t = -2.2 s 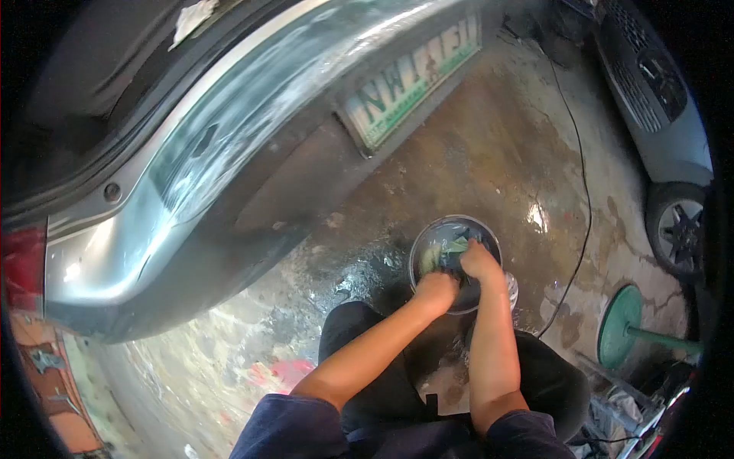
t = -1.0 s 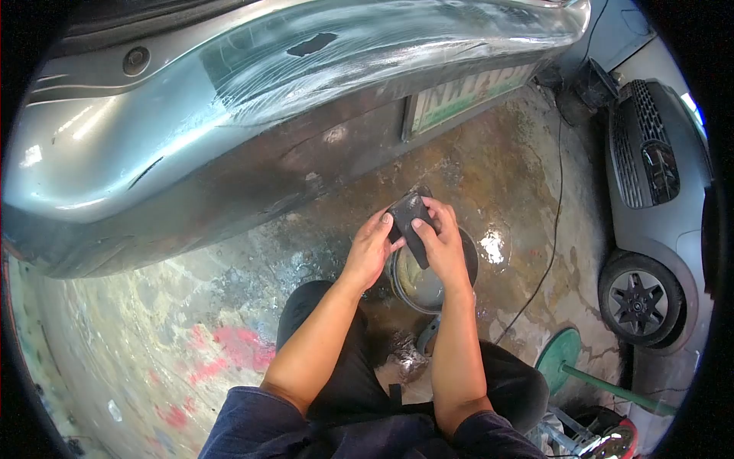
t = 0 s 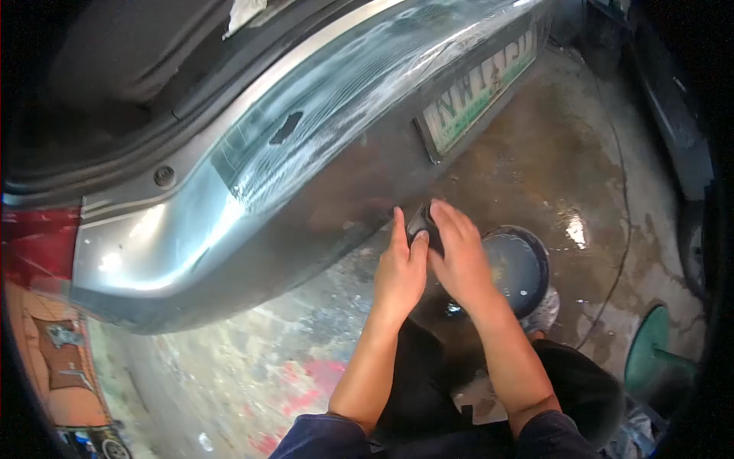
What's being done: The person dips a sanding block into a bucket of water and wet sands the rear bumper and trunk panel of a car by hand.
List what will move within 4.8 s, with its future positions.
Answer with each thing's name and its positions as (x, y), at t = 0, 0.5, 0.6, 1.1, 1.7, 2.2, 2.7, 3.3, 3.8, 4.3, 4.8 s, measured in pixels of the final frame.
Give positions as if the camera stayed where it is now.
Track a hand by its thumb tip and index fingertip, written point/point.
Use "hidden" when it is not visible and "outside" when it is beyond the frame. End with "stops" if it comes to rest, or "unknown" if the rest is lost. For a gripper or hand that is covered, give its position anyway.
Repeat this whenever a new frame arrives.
black sanding block with sandpaper: (425, 228) (424, 128) (432, 115) (297, 218) (386, 161) (424, 125) (362, 181) (463, 91) (385, 160) (453, 101) (392, 150)
left hand: (420, 233)/(392, 211) (277, 137)/(297, 95) (276, 134)/(302, 86) (267, 130)/(291, 86) unknown
right hand: (428, 248)/(434, 207) (395, 142)/(446, 93) (412, 117)/(466, 84) (288, 249)/(304, 204) (358, 173)/(406, 122) (400, 137)/(447, 92) (341, 204)/(371, 149) (439, 102)/(481, 68) (360, 179)/(403, 121) (421, 116)/(463, 78) (371, 169)/(406, 120)

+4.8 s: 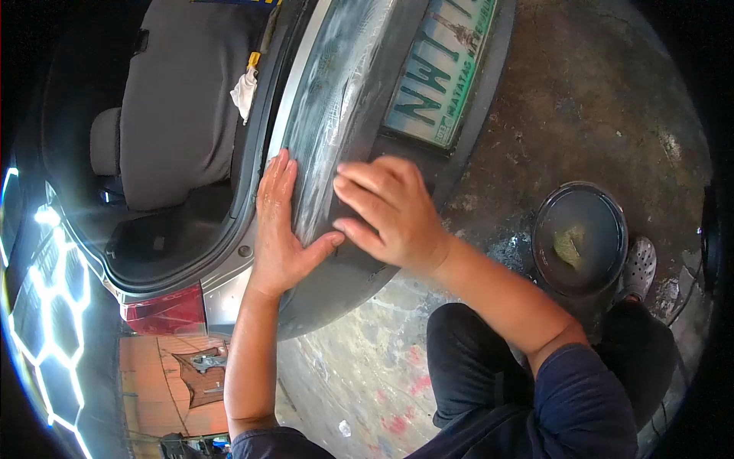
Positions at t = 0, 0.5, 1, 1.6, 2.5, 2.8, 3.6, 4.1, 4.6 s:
black sanding block with sandpaper: (345, 204) (379, 135) (355, 191) (347, 200) (637, 112) (634, 108) (375, 144) (397, 78) (388, 114)
left hand: (341, 235)/(292, 159) (341, 232)/(291, 156) (344, 240)/(290, 158) (324, 229)/(293, 160) (587, 223)/(583, 204) (582, 274)/(579, 270) (330, 87)/(336, 59) (338, 88)/(338, 57) (338, 86)/(336, 55)
right hand: (342, 221)/(340, 181) (364, 148)/(378, 108) (354, 202)/(354, 161) (342, 215)/(342, 172) unknown

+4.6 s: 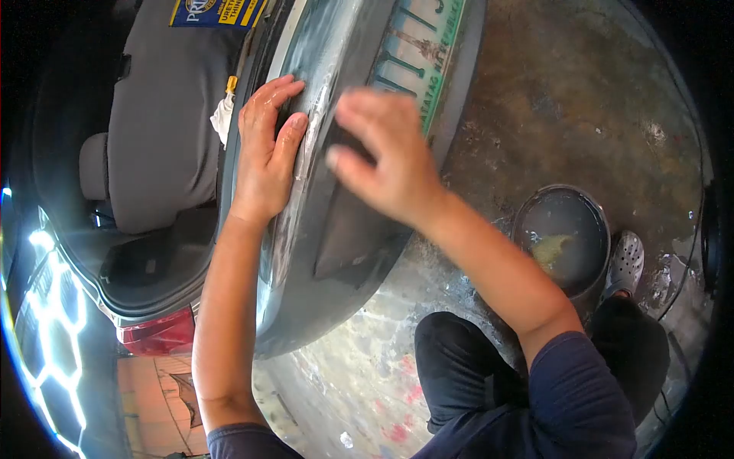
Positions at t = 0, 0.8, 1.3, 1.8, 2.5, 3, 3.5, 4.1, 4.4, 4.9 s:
black sanding block with sandpaper: (350, 142) (348, 148) (345, 143) (374, 58) (371, 27) (367, 190) (505, 98) (346, 175) (384, 10) (373, 10)
left hand: (302, 118)/(299, 87) (301, 118)/(301, 88) (301, 119)/(300, 90) (301, 119)/(303, 78) (298, 116)/(303, 75) (323, 97)/(313, 48) (383, 139)/(375, 67) (323, 267)/(299, 205) (325, 270)/(291, 198) (325, 271)/(284, 196)
right hand: (336, 158)/(340, 112) (336, 161)/(340, 117) (330, 158)/(341, 111) (348, 75)/(370, 35) (346, 35)/(381, 11) (348, 202)/(383, 160) (517, 83)/(521, 76) (327, 187)/(357, 141) (348, 9)/outside (355, 18)/outside

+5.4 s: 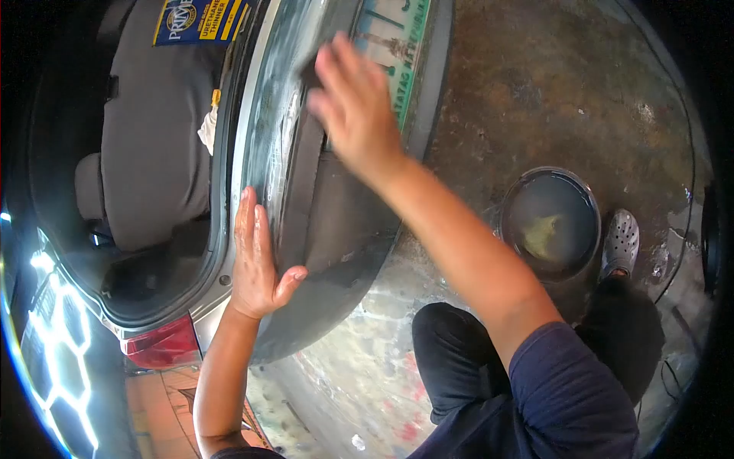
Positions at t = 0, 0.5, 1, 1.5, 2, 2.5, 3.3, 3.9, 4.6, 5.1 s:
black sanding block with sandpaper: (319, 71) (331, 53) (340, 26) (346, 15) (462, 51) (455, 57) (307, 185) (357, 41) (313, 201) (297, 212)
right hand: (309, 105)/(320, 51) (328, 73)/(338, 35) (319, 40)/(349, 13) (326, 28)/(355, 2) (459, 40)/(468, 37) (450, 45)/(466, 42) (293, 210)/(318, 156) (331, 70)/(344, 30) (303, 230)/(296, 191) (305, 231)/(282, 213)

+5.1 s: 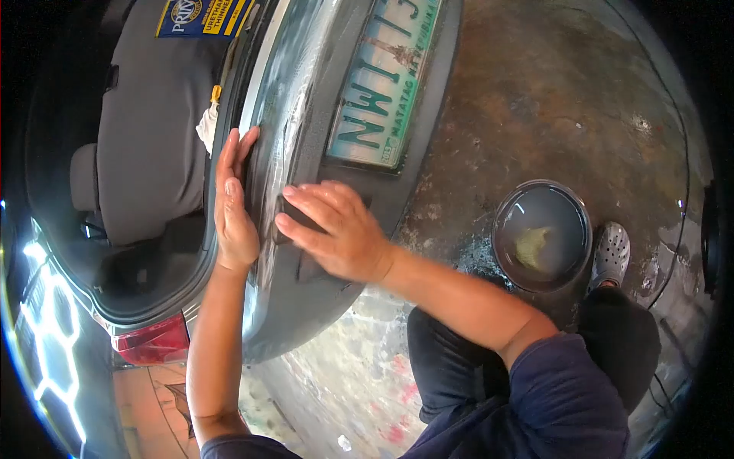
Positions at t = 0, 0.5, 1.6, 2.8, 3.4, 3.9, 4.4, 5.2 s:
black sanding block with sandpaper: (296, 216) (298, 208) (274, 277) (251, 276) (244, 239) (255, 299) (257, 255) (257, 298)
left hand: (230, 179)/(234, 131) (209, 180)/(231, 131) (179, 182)/(212, 139) (212, 277)/(201, 256) (195, 287)/(206, 263) stops
right hand: (302, 235)/(281, 217) (310, 220)/(284, 210) (278, 292)/(255, 287) (264, 281)/(231, 267) (240, 240)/(222, 220) (260, 299)/(234, 286) (265, 259)/(239, 243) (266, 301)/(239, 292)

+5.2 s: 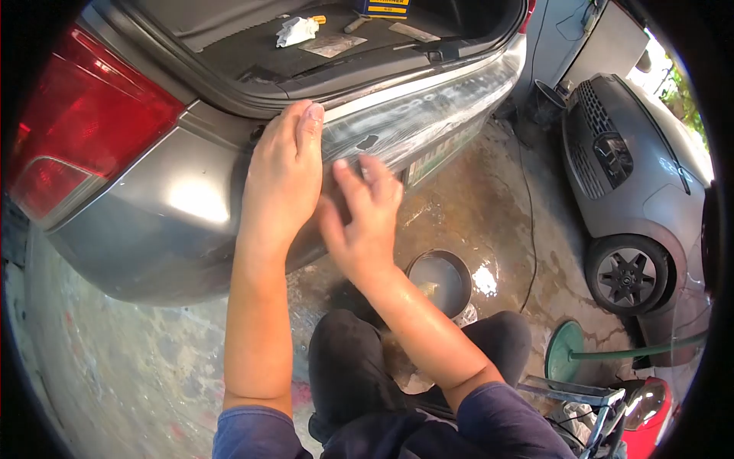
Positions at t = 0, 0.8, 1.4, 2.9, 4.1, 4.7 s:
black sanding block with sandpaper: (342, 189) (376, 194) (469, 141) (424, 254) hidden hidden
dark round water bucket: (439, 285) (439, 285) (439, 285) (439, 285) (444, 249) (446, 243)
left hand: (311, 108)/(307, 107) (319, 111)/(312, 107) (342, 149)/(326, 119) (426, 250)/(433, 254) (418, 165)/(421, 128) (427, 162)/(435, 128)
right hand: (324, 201)/(337, 166) (366, 196)/(377, 165) (472, 128)/(477, 122) (435, 266)/(426, 237) (448, 222)/(449, 220) (448, 219)/(450, 219)

